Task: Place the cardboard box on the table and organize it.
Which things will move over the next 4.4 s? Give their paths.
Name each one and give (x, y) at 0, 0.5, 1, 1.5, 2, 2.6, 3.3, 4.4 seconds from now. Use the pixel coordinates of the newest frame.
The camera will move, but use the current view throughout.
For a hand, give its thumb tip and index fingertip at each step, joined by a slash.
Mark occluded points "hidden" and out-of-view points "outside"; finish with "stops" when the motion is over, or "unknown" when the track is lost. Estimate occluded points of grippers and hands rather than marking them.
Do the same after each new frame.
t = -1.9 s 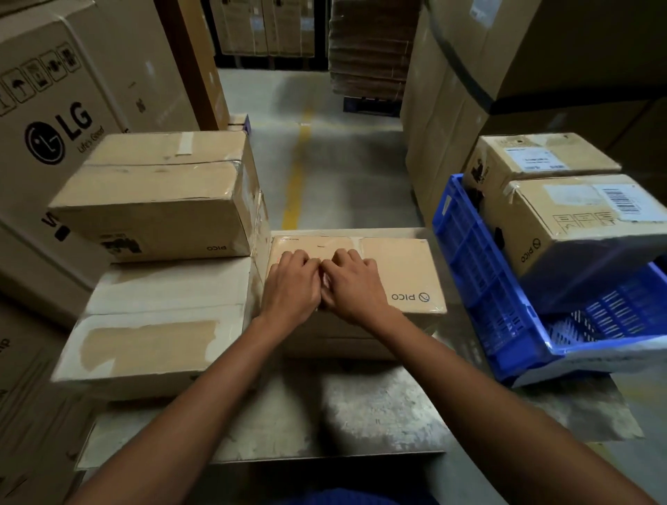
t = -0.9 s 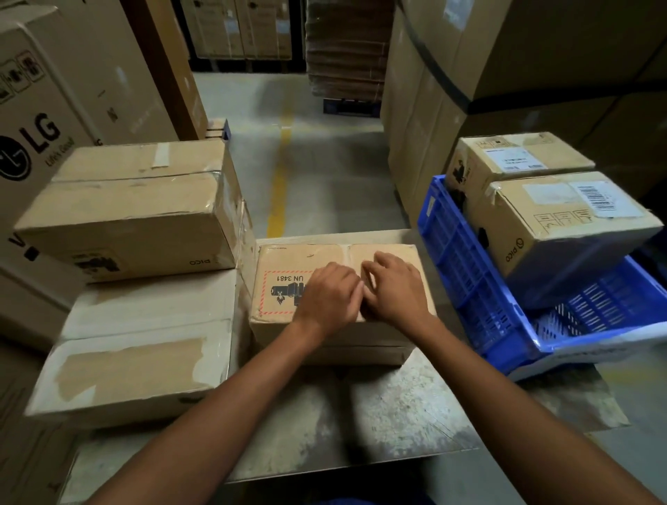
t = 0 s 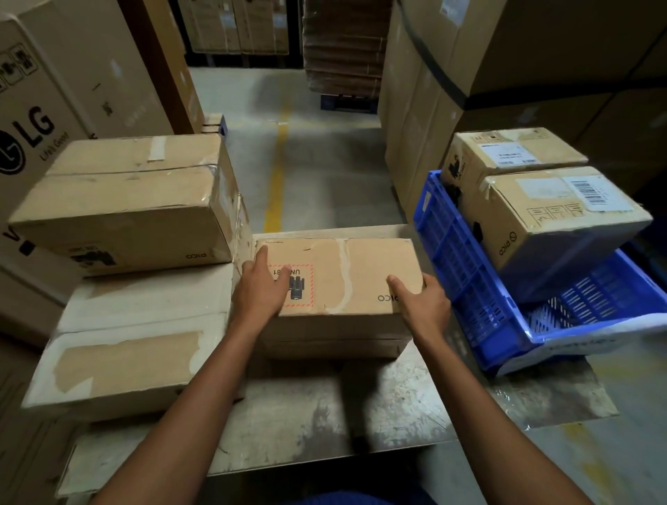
brown PICO cardboard box: (336, 294) (332, 259) (319, 299) (352, 270) (360, 274) (361, 274) (362, 273) (347, 308)
left hand: (286, 264)/(263, 244) (267, 260)/(244, 257) (306, 183)/(334, 215) (323, 261)/(308, 236) (361, 272)/(360, 266) (361, 255)/(352, 230) (351, 219)/(346, 202) (294, 282)/(312, 294)
right hand: (392, 275)/(412, 276) (365, 206)/(382, 192) (400, 215)/(388, 220) (398, 262)/(384, 256) (377, 271)/(377, 258) (368, 254)/(369, 231) (360, 229)/(367, 210) (403, 297)/(387, 316)

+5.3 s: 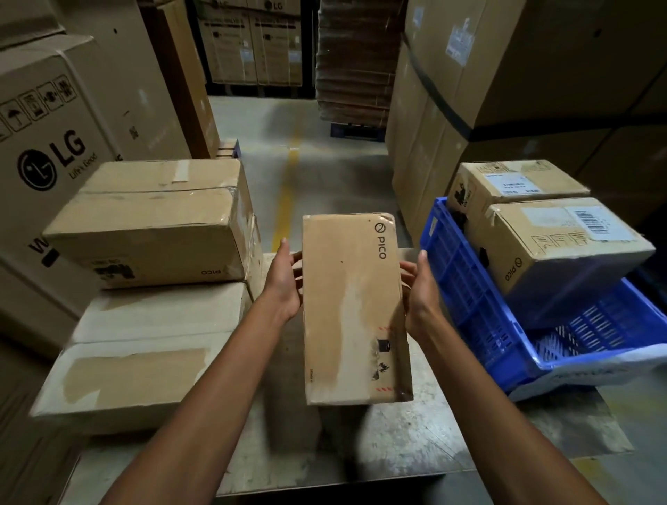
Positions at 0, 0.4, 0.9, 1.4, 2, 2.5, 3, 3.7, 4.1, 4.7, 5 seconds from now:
brown PICO cardboard box: (355, 309) (352, 289) (348, 298) (350, 298) (351, 294) (352, 292) (387, 288) (408, 297) (385, 277) (295, 310) (186, 336)
left hand: (286, 240)/(315, 254) (283, 253)/(305, 265) (316, 269)/(316, 260) (349, 263)/(344, 256) (341, 244)/(343, 237) (318, 238)/(308, 215) (363, 224)/(362, 209) (343, 286)/(324, 293) (304, 248)/(301, 231) (188, 269)/(199, 261) (57, 283)/(79, 276)
right hand: (422, 253)/(388, 266) (414, 262)/(388, 275) (364, 283)/(368, 262) (350, 270)/(357, 263) (350, 241)/(357, 239) (343, 255)/(355, 235) (392, 247)/(399, 247) (456, 258)/(449, 246) (460, 254)/(436, 264) (398, 283)/(382, 291) (297, 297)/(282, 307)

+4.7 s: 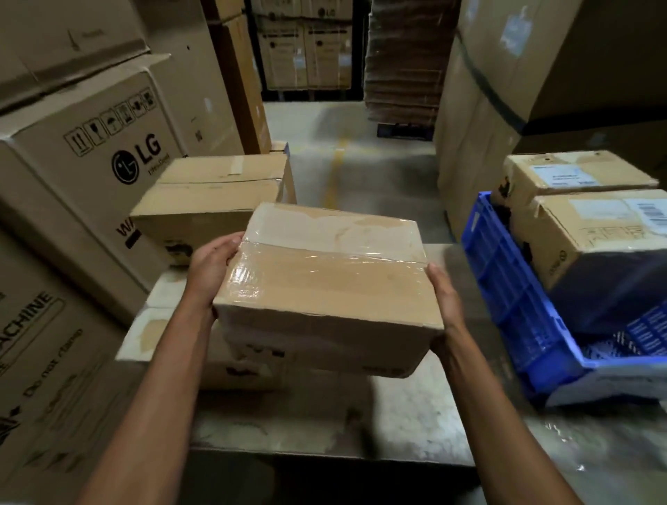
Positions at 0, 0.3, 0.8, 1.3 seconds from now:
brown PICO cardboard box: (329, 286) (236, 300) (178, 296) (184, 289)
left hand: (239, 245)/(249, 239) (142, 250)/(157, 246) (97, 263)/(106, 254) (127, 236)/(123, 211)
right hand: (428, 267)/(412, 273) (331, 272)/(317, 282) (260, 264)/(248, 269) (228, 239)/(251, 213)

